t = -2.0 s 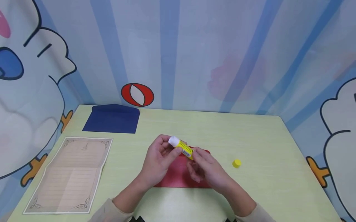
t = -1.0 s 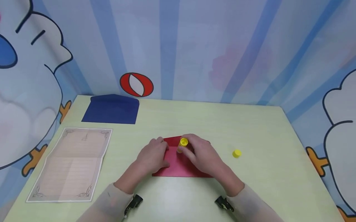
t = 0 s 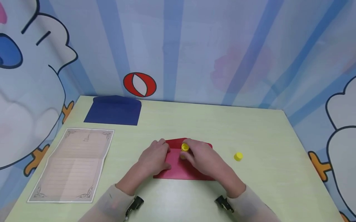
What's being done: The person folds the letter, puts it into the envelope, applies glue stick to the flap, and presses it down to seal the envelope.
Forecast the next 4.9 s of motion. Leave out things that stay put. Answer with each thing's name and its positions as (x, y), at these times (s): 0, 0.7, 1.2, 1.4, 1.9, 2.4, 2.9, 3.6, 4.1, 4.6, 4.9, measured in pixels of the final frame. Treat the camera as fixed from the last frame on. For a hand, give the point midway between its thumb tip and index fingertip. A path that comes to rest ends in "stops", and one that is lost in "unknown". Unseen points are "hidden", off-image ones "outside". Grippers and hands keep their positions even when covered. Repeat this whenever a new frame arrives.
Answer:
yellow glue stick: (185, 148) (187, 149) (184, 151) (192, 150) (185, 150) (195, 149) (193, 135) (184, 134) stops
left hand: (170, 157) (170, 157) (170, 157) (170, 157) (170, 158) (170, 158) (177, 149) (184, 132) stops
right hand: (182, 152) (184, 153) (183, 154) (188, 153) (183, 152) (192, 148) (196, 135) (187, 140) stops

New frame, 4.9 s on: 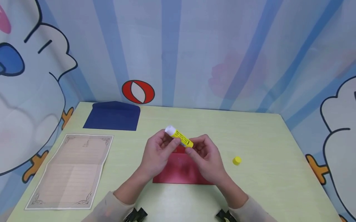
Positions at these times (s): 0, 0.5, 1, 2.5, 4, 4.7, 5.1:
yellow glue stick: (180, 136) (179, 136) (179, 136) (170, 135) (181, 145) (183, 146) (221, 145)
yellow glue cap: (237, 161) (237, 161) (237, 161) (224, 147) (190, 142) (188, 138) (219, 134)
left hand: (180, 135) (179, 135) (179, 135) (173, 131) (182, 145) (185, 146) (176, 146)
right hand: (187, 142) (187, 142) (187, 143) (219, 146) (188, 142) (183, 137) (212, 133)

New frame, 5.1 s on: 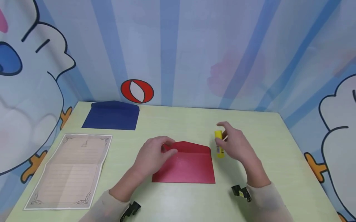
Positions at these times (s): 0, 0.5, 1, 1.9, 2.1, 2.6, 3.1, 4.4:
yellow glue stick: (220, 144) (239, 152) stops
yellow glue cap: (218, 133) (234, 142) stops
red envelope: (184, 164) (184, 164) (184, 164) (184, 164) (183, 165) (182, 171) (183, 171) (185, 171)
left hand: (176, 145) (166, 148) (165, 148) (164, 149) (163, 151) (167, 156) (180, 163) (172, 169)
right hand: (212, 132) (229, 141) (228, 140) (201, 148) (199, 149) (190, 158) (186, 163) (196, 169)

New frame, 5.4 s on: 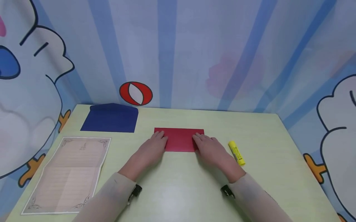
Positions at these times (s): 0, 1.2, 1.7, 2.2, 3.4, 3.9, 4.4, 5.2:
red envelope: (179, 140) (179, 125) stops
beige lined letter paper: (70, 173) (70, 173) (70, 173) (70, 173) (82, 172) (103, 155) (172, 147) (185, 134)
left hand: (166, 141) (168, 127) (165, 131) (128, 132) (75, 147) (96, 129) (152, 124) (163, 127)
right hand: (193, 143) (191, 129) (194, 135) (200, 142) (200, 146) (196, 144) (191, 138) (203, 128)

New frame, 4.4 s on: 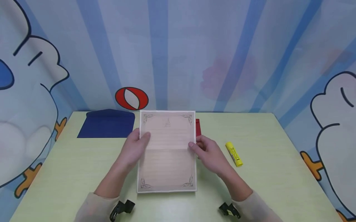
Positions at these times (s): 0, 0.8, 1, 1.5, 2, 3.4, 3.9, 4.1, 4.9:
beige lined letter paper: (167, 150) (180, 137) (178, 138) (183, 153) (177, 145) (181, 169) (173, 156) (172, 157) (184, 171)
left hand: (149, 128) (159, 131) (161, 134) (165, 146) (167, 138) (180, 150) (166, 139) (166, 140) (182, 153)
right hand: (188, 140) (199, 130) (197, 134) (199, 135) (199, 128) (182, 153) (192, 149) (192, 151) (185, 149)

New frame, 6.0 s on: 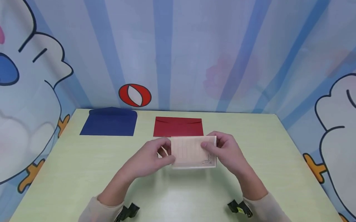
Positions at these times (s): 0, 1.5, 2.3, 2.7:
beige lined letter paper: (193, 152) (190, 138) (193, 138) hidden
left hand: (175, 151) (157, 131) (112, 128) unknown
right hand: (198, 143) (197, 137) (198, 135) unknown

